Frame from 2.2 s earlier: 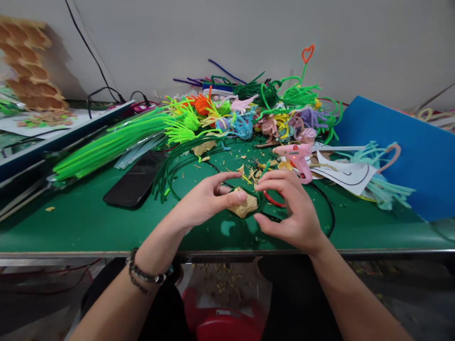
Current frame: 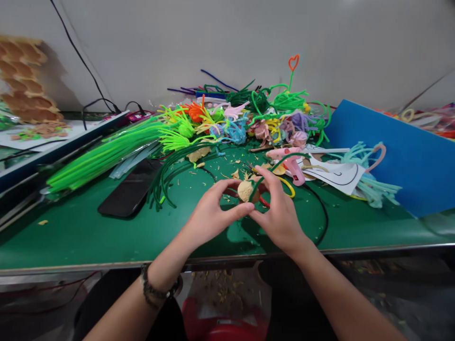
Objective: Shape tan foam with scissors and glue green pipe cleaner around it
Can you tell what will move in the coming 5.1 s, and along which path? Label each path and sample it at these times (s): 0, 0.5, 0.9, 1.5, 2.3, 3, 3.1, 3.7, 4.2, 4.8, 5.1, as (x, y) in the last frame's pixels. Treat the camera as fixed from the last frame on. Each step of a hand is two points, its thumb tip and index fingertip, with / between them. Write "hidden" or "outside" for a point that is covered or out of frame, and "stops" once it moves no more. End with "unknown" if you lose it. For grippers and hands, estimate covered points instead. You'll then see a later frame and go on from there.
tan foam piece: (245, 191) (243, 194) (244, 196) (227, 182) (229, 176) (219, 173) (220, 173) stops
dark green pipe cleaner: (267, 172) (267, 171) (274, 168) (220, 144) (260, 191) (259, 193) (258, 193) (269, 199) (273, 199) (268, 193) (272, 195)
pink hot glue gun: (289, 159) (289, 159) (289, 159) (289, 159) (298, 146) (301, 171) (299, 171) (297, 171) (300, 171) (301, 167) (303, 165)
left hand: (255, 203)/(247, 186) (243, 199)/(247, 186) (253, 204)/(254, 201) (227, 180)/(237, 178) (229, 191)/(233, 165) (217, 186)/(221, 160) (217, 187)/(221, 160) (221, 186)/(224, 159) stops
right hand: (241, 203)/(252, 167) (240, 208)/(245, 169) (244, 208)/(238, 178) (298, 164)/(294, 177) (298, 165)/(297, 161) (273, 185)/(290, 184) (273, 184)/(290, 189) (277, 184)/(294, 194) (280, 186)/(293, 193) (285, 182)/(296, 190) (287, 182)/(300, 187)

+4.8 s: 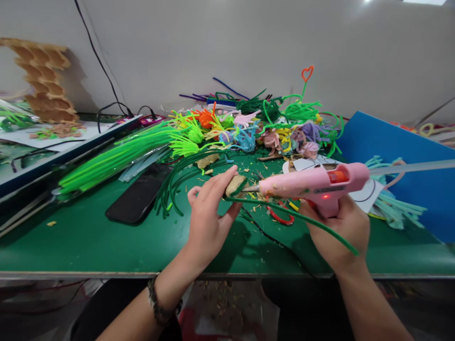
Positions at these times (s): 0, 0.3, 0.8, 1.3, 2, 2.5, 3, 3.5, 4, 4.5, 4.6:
tan foam piece: (235, 187) (235, 187) (235, 188) (235, 190) (233, 187) (232, 187) (231, 185) (230, 183) (221, 180) (228, 185) (230, 188)
dark green pipe cleaner: (284, 209) (289, 212) (287, 223) (255, 237) (221, 237) (192, 225) (161, 173) (161, 163) (169, 154) (223, 148) (249, 168)
pink hot glue gun: (322, 185) (324, 183) (324, 180) (326, 178) (326, 178) (322, 178) (320, 178) (317, 179) (311, 168) (301, 173) (302, 173)
left hand: (234, 198)/(240, 171) (235, 199)/(239, 173) (235, 200)/(239, 172) (244, 201)/(240, 173) (247, 199)/(236, 173) (246, 197)/(231, 173) (245, 191)/(230, 173) (240, 187)/(235, 173) (229, 181)/(225, 173) (238, 192)/(223, 176) (238, 196)/(227, 178)
right hand: (302, 199)/(315, 207) (305, 198)/(318, 205) (307, 196)/(316, 203) (309, 197)/(319, 203) (307, 195)/(314, 199) (308, 196)/(310, 197) (308, 196)/(312, 198) (305, 197)/(310, 199) (302, 184)/(305, 180) (300, 190)/(300, 180) (301, 190)/(301, 180)

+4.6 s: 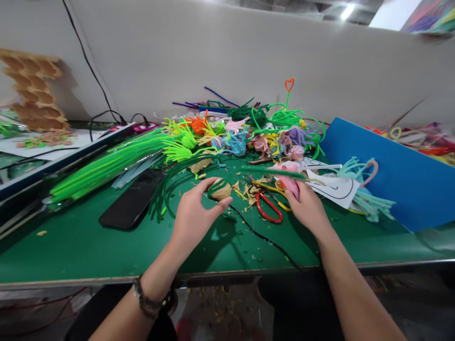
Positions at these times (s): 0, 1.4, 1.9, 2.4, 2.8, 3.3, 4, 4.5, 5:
tan foam piece: (221, 190) (237, 199) (243, 204) (246, 207) (248, 208) (249, 211) (251, 215) (247, 218) (248, 218)
dark green pipe cleaner: (238, 170) (247, 211) (249, 213) (253, 212) (255, 211) (257, 213) (260, 217) (255, 215) (254, 211)
pink hot glue gun: (287, 174) (297, 180) stops
left hand: (228, 197)/(218, 181) (234, 210)/(236, 192) (239, 212)/(243, 195) (242, 214)/(246, 199) (243, 215)/(249, 200) (244, 215)/(252, 201) (247, 217)/(255, 204) (252, 230)/(254, 208) (257, 234)/(254, 206)
right hand: (287, 190)/(287, 181) (255, 213)/(255, 214) (258, 211)/(265, 219) (262, 211)/(264, 215) (263, 210)/(269, 213) (267, 209)/(275, 213) (269, 213)/(280, 215) (277, 211)/(273, 213) (280, 213)/(271, 215)

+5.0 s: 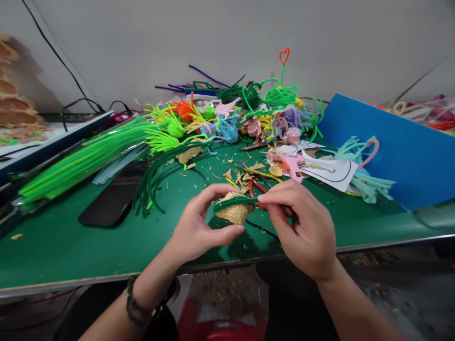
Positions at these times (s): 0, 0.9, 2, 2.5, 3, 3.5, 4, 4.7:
tan foam piece: (235, 209) (230, 203) (227, 198) (226, 195) (228, 200) (227, 202) (236, 198) (238, 202)
dark green pipe cleaner: (240, 201) (236, 193) (236, 186) (235, 185) (236, 189) (235, 191) (240, 198) (241, 204)
left hand: (244, 226)/(241, 195) (242, 217)/(234, 191) (237, 209)/(230, 185) (237, 206)/(231, 183) (238, 214)/(229, 187) (240, 215)/(230, 193) (234, 207)/(236, 189) (234, 211)/(237, 196)
right hand: (269, 201)/(259, 205) (266, 204)/(249, 205) (261, 201)/(251, 200) (257, 206)/(247, 200) (261, 209)/(251, 206) (262, 206)/(248, 204) (261, 204)/(255, 204) (257, 204)/(258, 208)

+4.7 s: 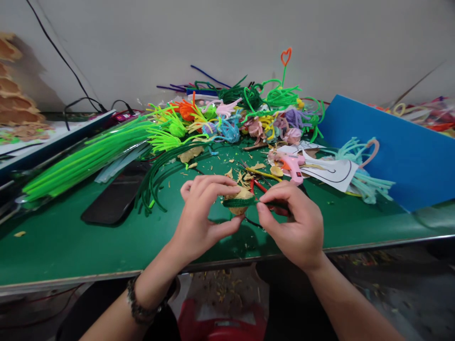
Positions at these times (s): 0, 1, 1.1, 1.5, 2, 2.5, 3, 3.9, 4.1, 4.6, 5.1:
left hand: (237, 210)/(239, 195) (239, 211)/(239, 197) (238, 211)/(239, 197) (234, 208)/(240, 197) (234, 207)/(243, 201) (239, 213)/(240, 199) (240, 212)/(243, 201) (243, 215)/(241, 199) (241, 214)/(241, 198) (242, 215)/(241, 199) (244, 216)/(242, 198)
right hand: (259, 203)/(261, 207) (258, 203)/(263, 209) (257, 204)/(262, 209) (259, 204)/(263, 213) (257, 205)/(267, 215) (259, 205)/(265, 210) (259, 207)/(271, 216) (263, 198)/(273, 209) (262, 199)/(268, 212) (263, 200)/(273, 213) (263, 201)/(274, 220)

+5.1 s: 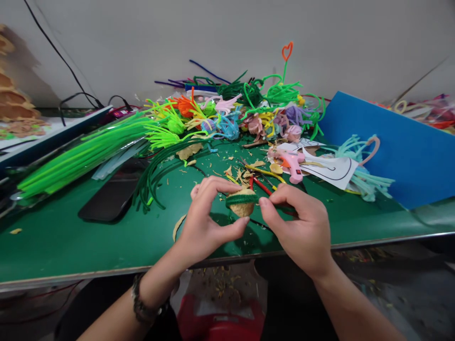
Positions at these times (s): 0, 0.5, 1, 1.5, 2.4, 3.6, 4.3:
tan foam piece: (242, 204) (240, 203) (239, 203) (227, 190) (218, 184) (152, 158) (197, 187)
dark green pipe cleaner: (245, 199) (244, 192) (242, 192) (238, 181) (229, 173) (164, 129) (220, 167)
left hand: (243, 214)/(241, 195) (242, 212)/(238, 192) (242, 214)/(236, 194) (231, 195)/(223, 185) (223, 187)/(215, 180) (152, 154)/(147, 155) (198, 188)/(198, 172)
right hand: (262, 198)/(274, 217) (265, 198)/(262, 198) (267, 199)/(253, 202) (296, 197)/(293, 215) (297, 202)/(311, 220) (230, 337)/(255, 330) (237, 240)/(238, 241)

